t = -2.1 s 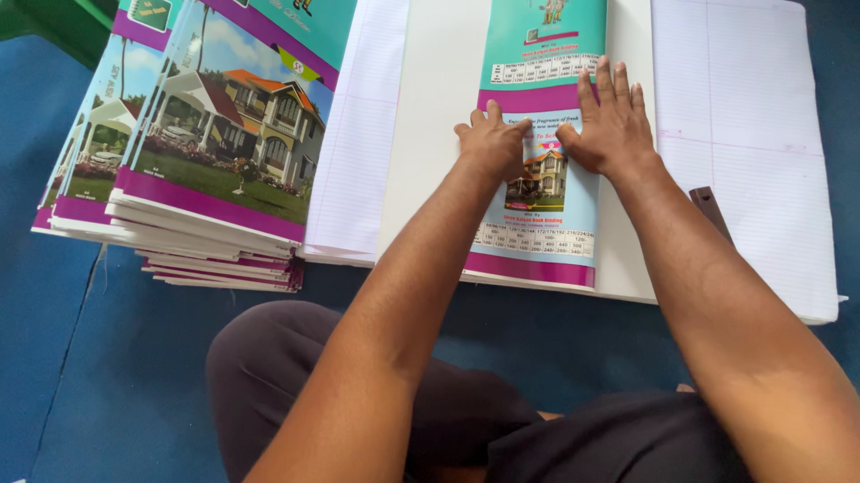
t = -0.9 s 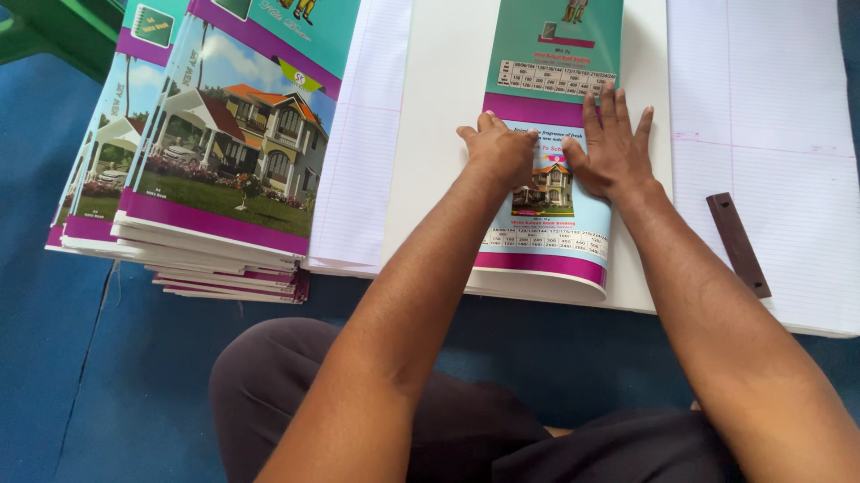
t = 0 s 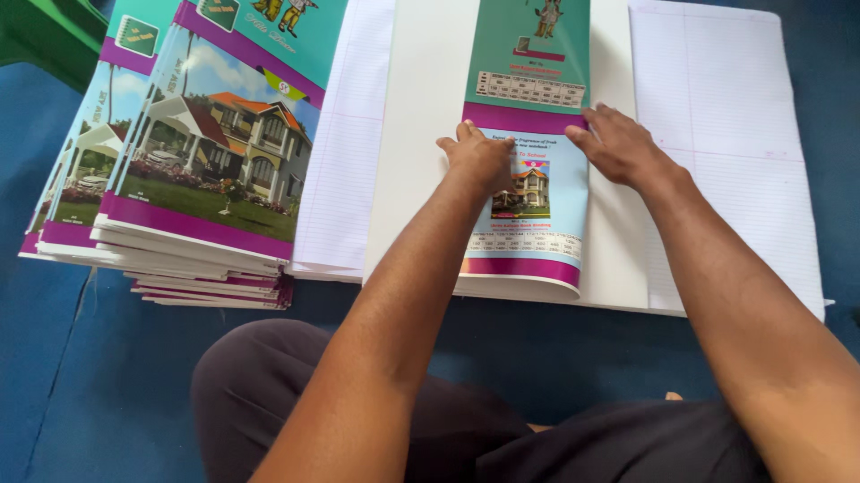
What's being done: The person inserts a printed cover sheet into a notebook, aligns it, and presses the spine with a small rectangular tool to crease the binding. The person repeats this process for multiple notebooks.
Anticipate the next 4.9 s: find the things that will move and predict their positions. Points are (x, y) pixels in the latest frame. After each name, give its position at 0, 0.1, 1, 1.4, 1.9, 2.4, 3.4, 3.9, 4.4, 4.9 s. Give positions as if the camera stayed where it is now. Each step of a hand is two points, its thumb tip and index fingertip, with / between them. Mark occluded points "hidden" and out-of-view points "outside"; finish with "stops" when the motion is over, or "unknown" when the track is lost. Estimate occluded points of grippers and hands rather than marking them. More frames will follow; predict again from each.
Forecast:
dark brown rectangular creasing tool: hidden hidden (719, 259) (716, 241) (622, 179) (580, 193) (574, 128) (573, 89) (570, 54) (572, 20)
right hand: (572, 131)/(589, 110) (586, 133)/(602, 115) (694, 246)/(728, 229) (703, 246)/(712, 226) (625, 192)/(606, 167) (603, 204)/(573, 195) (591, 141)/(574, 138) (589, 103)/(576, 105) (583, 70)/(578, 76) (586, 41)/(580, 40)

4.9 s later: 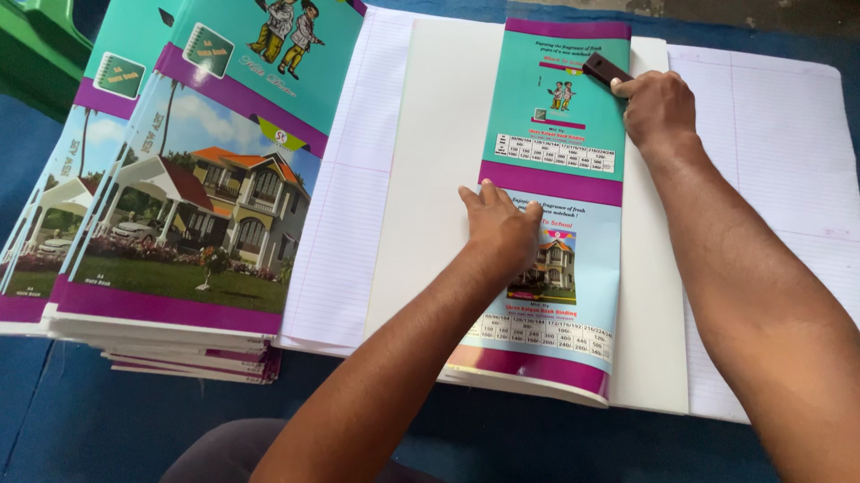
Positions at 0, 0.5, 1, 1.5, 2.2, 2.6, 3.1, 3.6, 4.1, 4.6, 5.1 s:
teal and purple printed notebook cover sheet: (551, 185) (549, 179) (550, 176) (551, 182) (556, 192) (556, 196) (558, 201) (550, 188) (555, 189) stops
dark brown rectangular creasing tool: (614, 78) (618, 48) (624, 43) (617, 90) (623, 156) (622, 188) (624, 233) (618, 231) (626, 268) (635, 327) (642, 385)
left hand: (532, 237)/(529, 206) (528, 237)/(528, 198) (523, 233)/(530, 193) (523, 256)/(532, 200) (514, 275)/(523, 206) (512, 275)/(522, 208) (524, 283)/(522, 211) (526, 271)/(518, 203) stops
right hand: (624, 91)/(616, 89) (620, 59)/(621, 66) (641, 72)/(633, 50) (644, 111)/(625, 92) (648, 160)/(625, 140) (648, 196)/(619, 168) (643, 229)/(620, 203) (642, 227)/(613, 198) (645, 259)/(618, 233) (652, 307)/(624, 278) (652, 354)/(626, 323)

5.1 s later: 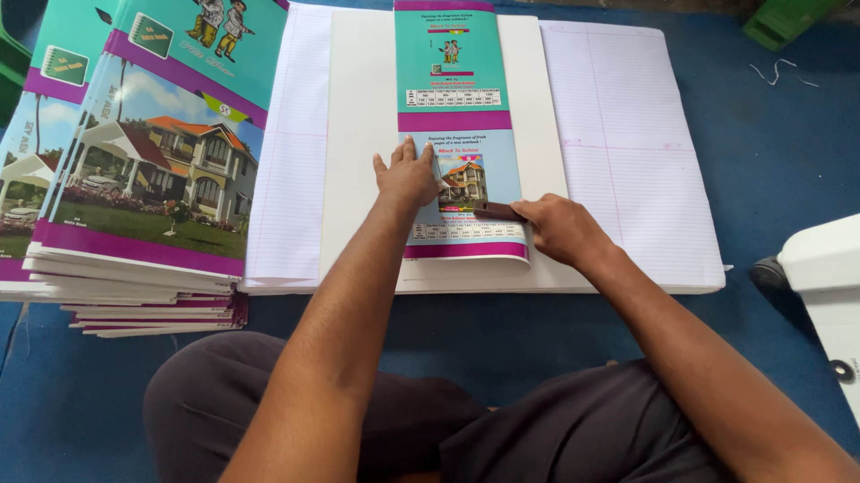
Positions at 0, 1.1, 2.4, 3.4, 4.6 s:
teal and purple printed notebook cover sheet: (457, 125) (460, 131) (463, 133) (465, 128) (417, 121)
dark brown rectangular creasing tool: (507, 212) (519, 274) (613, 220) (619, 234) (619, 234)
left hand: (441, 188)/(429, 142) (444, 200)/(452, 175) (465, 239)/(447, 203) (509, 199)/(471, 191) (428, 148)/(418, 122)
right hand: (531, 220)/(513, 204) (545, 273)/(528, 265) (611, 228)/(616, 214) (511, 235)/(510, 208) (507, 242)/(520, 205)

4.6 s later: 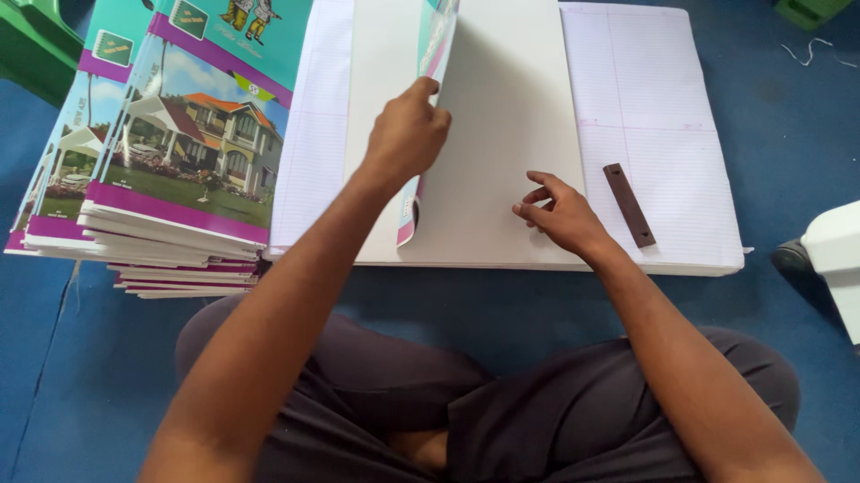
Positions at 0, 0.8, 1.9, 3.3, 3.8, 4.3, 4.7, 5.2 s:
teal and purple printed notebook cover sheet: (430, 87) (314, 82) (193, 86) (217, 71) stops
left hand: (439, 112)/(431, 88) (261, 105)/(259, 90) (143, 109)/(127, 65) (371, 189)/(345, 177) (374, 192)/(350, 181) (376, 192)/(349, 183) (358, 172)/(337, 172) (360, 187)/(353, 168)
right hand: (516, 209)/(530, 175) (517, 222)/(528, 184) (509, 223)/(519, 185) (560, 199)/(595, 180) (566, 200)/(580, 187) (587, 187)/(591, 169) (599, 183)/(603, 171) (599, 172)/(592, 161)

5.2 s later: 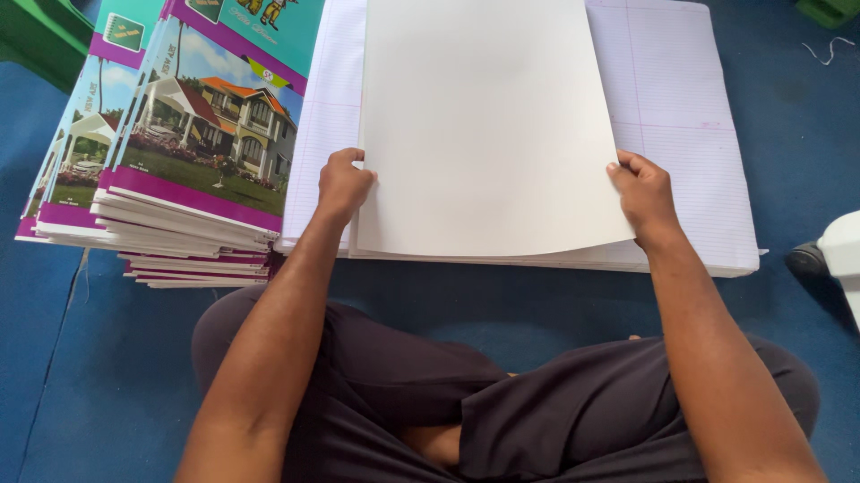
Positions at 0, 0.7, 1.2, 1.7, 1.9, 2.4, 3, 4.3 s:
teal and purple printed notebook cover sheet: (484, 94) (526, 96) (541, 96) (576, 93) (594, 90) (597, 77) (572, 71) (570, 76)
left hand: (372, 176)/(364, 157) (408, 180)/(400, 156) (436, 183)/(424, 166) (447, 184)/(438, 166) (453, 181)/(466, 151) (494, 158)/(493, 164) (515, 142)/(511, 157) (507, 159)/(466, 134)
right hand: (610, 165)/(604, 155) (648, 156)/(638, 146) (638, 147)/(635, 135) (629, 172)/(616, 136) (616, 178)/(603, 138) (576, 187)/(572, 151) (543, 201)/(539, 169) (576, 123)/(605, 74)

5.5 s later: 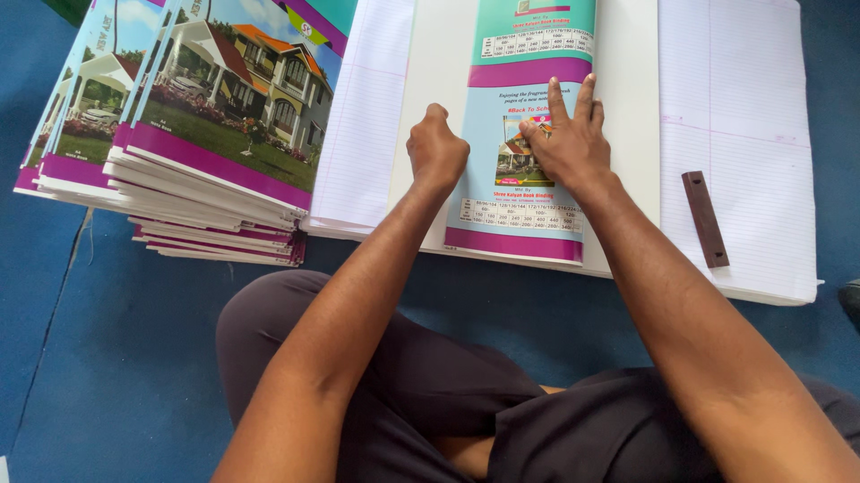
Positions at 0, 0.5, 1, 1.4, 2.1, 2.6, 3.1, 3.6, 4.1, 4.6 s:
teal and purple printed notebook cover sheet: (529, 76) (525, 80) (523, 83) (522, 95) (515, 102) (517, 101) (517, 98) (508, 95) stops
dark brown rectangular creasing tool: (705, 219) (705, 219) (705, 219) (705, 219) (705, 219) (705, 219) (705, 219) (696, 228) (680, 169) (570, 136)
left hand: (449, 139)/(442, 115) (476, 145)/(482, 134) (496, 142)/(507, 100) (502, 148)/(501, 110) (495, 171)/(494, 118) (485, 165)/(485, 128) (488, 171)/(485, 128) (478, 168)/(482, 112) (475, 167)/(480, 108) (472, 167)/(476, 114)
right hand: (520, 126)/(555, 81) (515, 126)/(549, 81) (540, 110)/(562, 67) (535, 123)/(561, 80) (531, 129)/(564, 89) (543, 122)/(560, 88) (654, 145)/(662, 131) (662, 204)/(689, 210) (654, 178)/(665, 148) (567, 150)/(548, 139)

